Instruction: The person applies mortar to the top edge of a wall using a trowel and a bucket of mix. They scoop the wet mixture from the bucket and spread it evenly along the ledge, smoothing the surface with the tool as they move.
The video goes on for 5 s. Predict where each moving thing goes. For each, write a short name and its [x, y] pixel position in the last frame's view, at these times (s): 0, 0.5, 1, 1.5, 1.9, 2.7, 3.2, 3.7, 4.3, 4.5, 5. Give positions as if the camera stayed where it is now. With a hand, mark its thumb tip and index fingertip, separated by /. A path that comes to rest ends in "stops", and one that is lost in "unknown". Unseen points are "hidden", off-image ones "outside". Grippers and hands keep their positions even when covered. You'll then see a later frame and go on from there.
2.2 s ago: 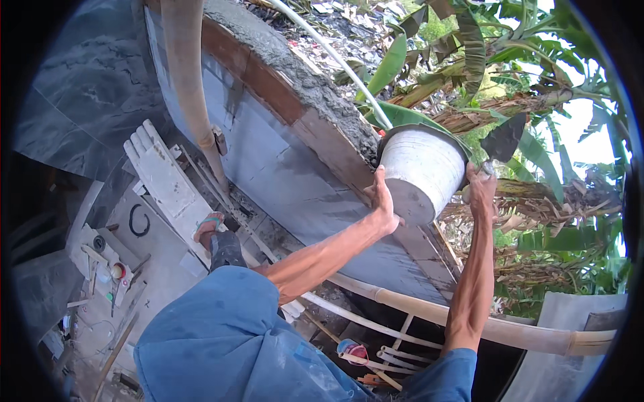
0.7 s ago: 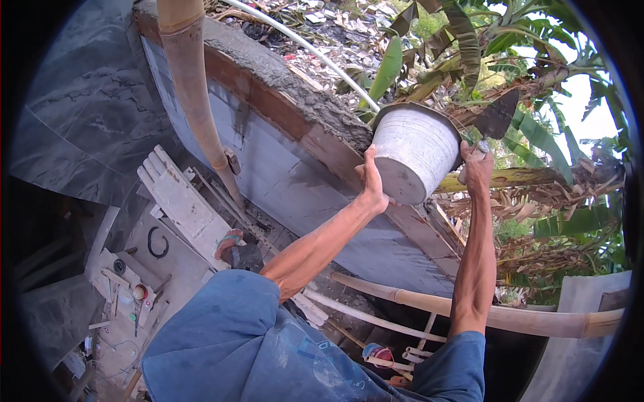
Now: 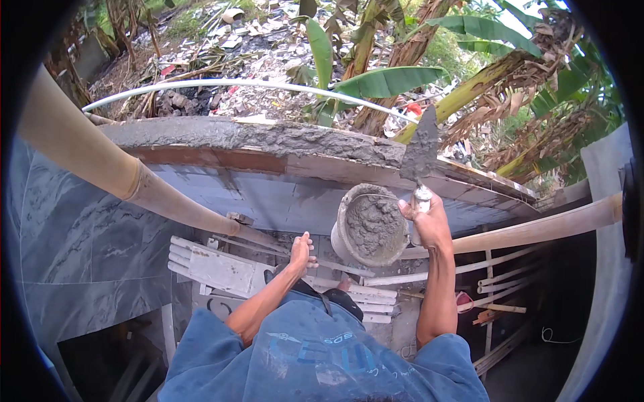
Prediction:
white mortar bucket: [370, 225] [316, 245] [283, 253] [270, 260] [272, 251] [260, 261] [260, 259] [263, 261] [254, 262] [257, 259] [259, 259]
white-handled trowel: [421, 161] [347, 205] [420, 164] [412, 153] [416, 144] [322, 147] [380, 165] [278, 168] [351, 142] [349, 151] [271, 134]
left hand: [308, 232]/[311, 240] [300, 258]/[288, 248] [267, 275]/[260, 261] [255, 283]/[245, 272] [260, 277]/[247, 265] [250, 285]/[241, 276] [251, 284]/[240, 271] [256, 285]/[247, 275] [249, 286]/[239, 277] stops
right hand: [395, 203]/[405, 202] [329, 233]/[336, 235] [417, 188]/[425, 182] [408, 177]/[415, 166] [414, 168]/[420, 161] [335, 159]/[342, 161] [380, 174]/[378, 182] [300, 195]/[301, 177] [358, 156]/[358, 165] [354, 158]/[349, 165] [287, 141]/[294, 152]

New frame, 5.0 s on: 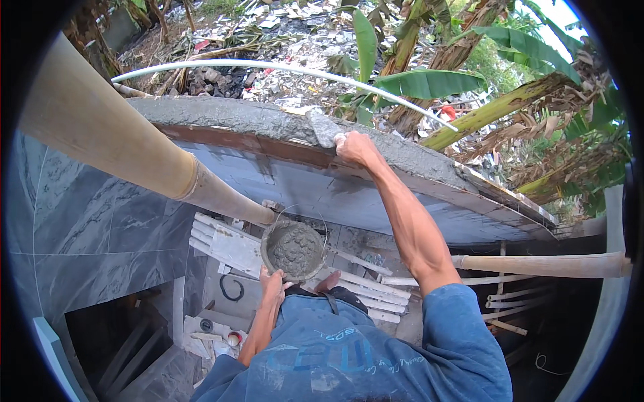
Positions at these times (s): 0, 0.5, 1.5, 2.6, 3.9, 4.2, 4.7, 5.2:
white mortar bucket: [294, 250] [290, 248] [283, 257] [282, 260] [281, 265] [282, 257] [279, 267] [272, 266]
white-handled trowel: [326, 131] [349, 165] [264, 126] [269, 126] [250, 119] [346, 136] [231, 124] [295, 131]
left hand: [282, 274]/[274, 263] [280, 273]/[272, 262] [279, 280]/[269, 271] [276, 285]/[267, 276] [276, 290]/[266, 279] [275, 286]/[265, 275] [274, 295]/[263, 284] [264, 293]/[255, 283]
right hand: [341, 141]/[346, 152] [340, 184]/[332, 190] [277, 140]/[277, 148] [279, 147]/[282, 147] [247, 144]/[250, 142] [340, 159]/[348, 155] [223, 146]/[229, 152] [285, 154]/[293, 148]

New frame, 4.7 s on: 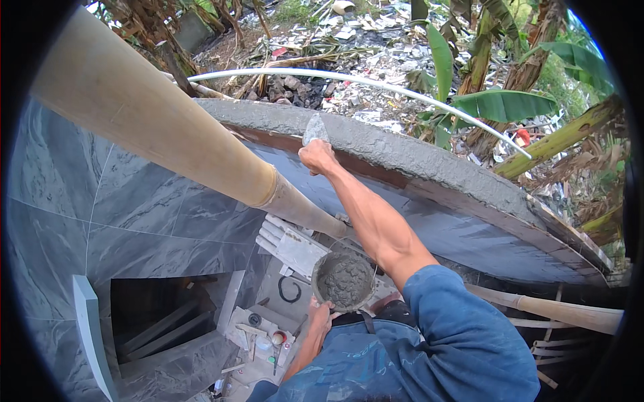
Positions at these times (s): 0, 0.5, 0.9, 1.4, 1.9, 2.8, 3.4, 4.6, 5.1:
white mortar bucket: [343, 279] [337, 277] [352, 277] [366, 274] [408, 278] [442, 271] [416, 266] [393, 268] [384, 263]
white-handled trowel: [316, 134] [379, 148] [523, 211] [462, 208] [445, 285] [477, 302] [452, 353] [444, 314] [446, 308]
left hand: [331, 305]/[323, 293] [322, 302]/[315, 290] [329, 296]/[325, 284] [342, 292]/[339, 278] [383, 288]/[386, 272] [416, 271]/[422, 260] [394, 258]/[400, 249] [377, 269]/[381, 259] [374, 271]/[375, 257]
right hand: [306, 154]/[312, 160] [368, 170]/[376, 165] [518, 231]/[518, 231] [464, 239]/[467, 235] [454, 307]/[457, 300] [462, 329]/[464, 327] [434, 356]/[436, 359] [428, 325]/[436, 325] [425, 316]/[432, 317]

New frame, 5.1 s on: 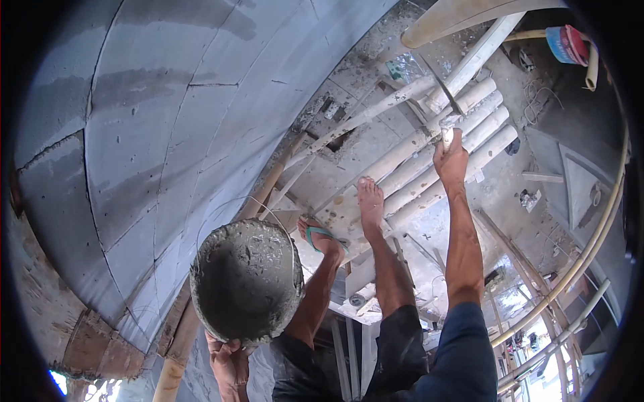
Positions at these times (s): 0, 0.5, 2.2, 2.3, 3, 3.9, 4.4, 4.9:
white mortar bucket: [248, 281] [247, 286] outside outside hidden outside hidden hidden
white-handled trowel: [449, 100] [452, 104] outside outside hidden hidden hidden hidden
left hand: [238, 343]/[220, 320] [241, 343]/[223, 319] outside outside outside outside outside unknown
right hand: [441, 151]/[449, 138] [455, 158]/[462, 143] outside outside unknown

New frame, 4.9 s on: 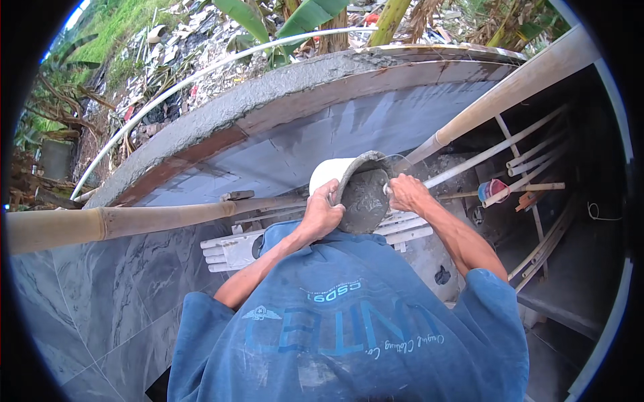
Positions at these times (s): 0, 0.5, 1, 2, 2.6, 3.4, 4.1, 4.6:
white mortar bucket: [354, 191] [351, 190] [349, 174] [315, 171] [351, 171] [362, 179] [333, 146] [299, 175]
white-handled trowel: [384, 184] [368, 201] [356, 190] [399, 49] [357, 178] [370, 197] [374, 117] [405, 53]
left hand: [339, 209]/[334, 198] [337, 212]/[331, 200] [330, 196]/[322, 185] [306, 193]/[298, 186] [337, 186]/[335, 177] [343, 202]/[336, 190] [315, 173]/[308, 161] [289, 199]/[283, 185]
right hand: [396, 196]/[398, 192] [382, 208]/[383, 205] [377, 197]/[383, 203] [421, 75]/[419, 62] [378, 187]/[379, 180] [381, 207]/[382, 205] [415, 130]/[413, 135] [432, 72]/[425, 61]

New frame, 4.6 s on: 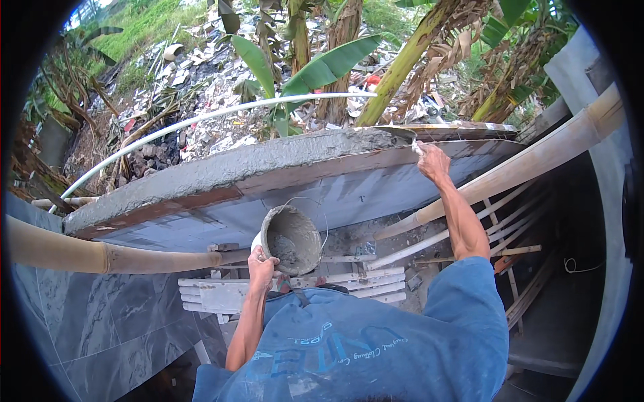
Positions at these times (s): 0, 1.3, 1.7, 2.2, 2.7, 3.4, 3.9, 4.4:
white mortar bucket: [289, 241] [350, 250] [354, 253] [339, 225] [305, 235] [336, 231] [337, 236] [336, 236]
white-handled trowel: [402, 136] [381, 248] [358, 272] [343, 237] [387, 137] [359, 227] [343, 252] [363, 217]
left hand: [277, 261]/[273, 248] [346, 262]/[351, 250] [341, 274]/[336, 264] [318, 243]/[312, 236] [291, 250]/[286, 240] [328, 240]/[322, 237] [325, 247]/[319, 244] [323, 251]/[314, 245]
right hand: [424, 157]/[419, 144] [387, 264]/[390, 257] [371, 282]/[370, 275] [374, 253]/[375, 258] [415, 146]/[408, 135] [371, 242]/[372, 233] [365, 269]/[352, 251] [368, 249]/[367, 231]

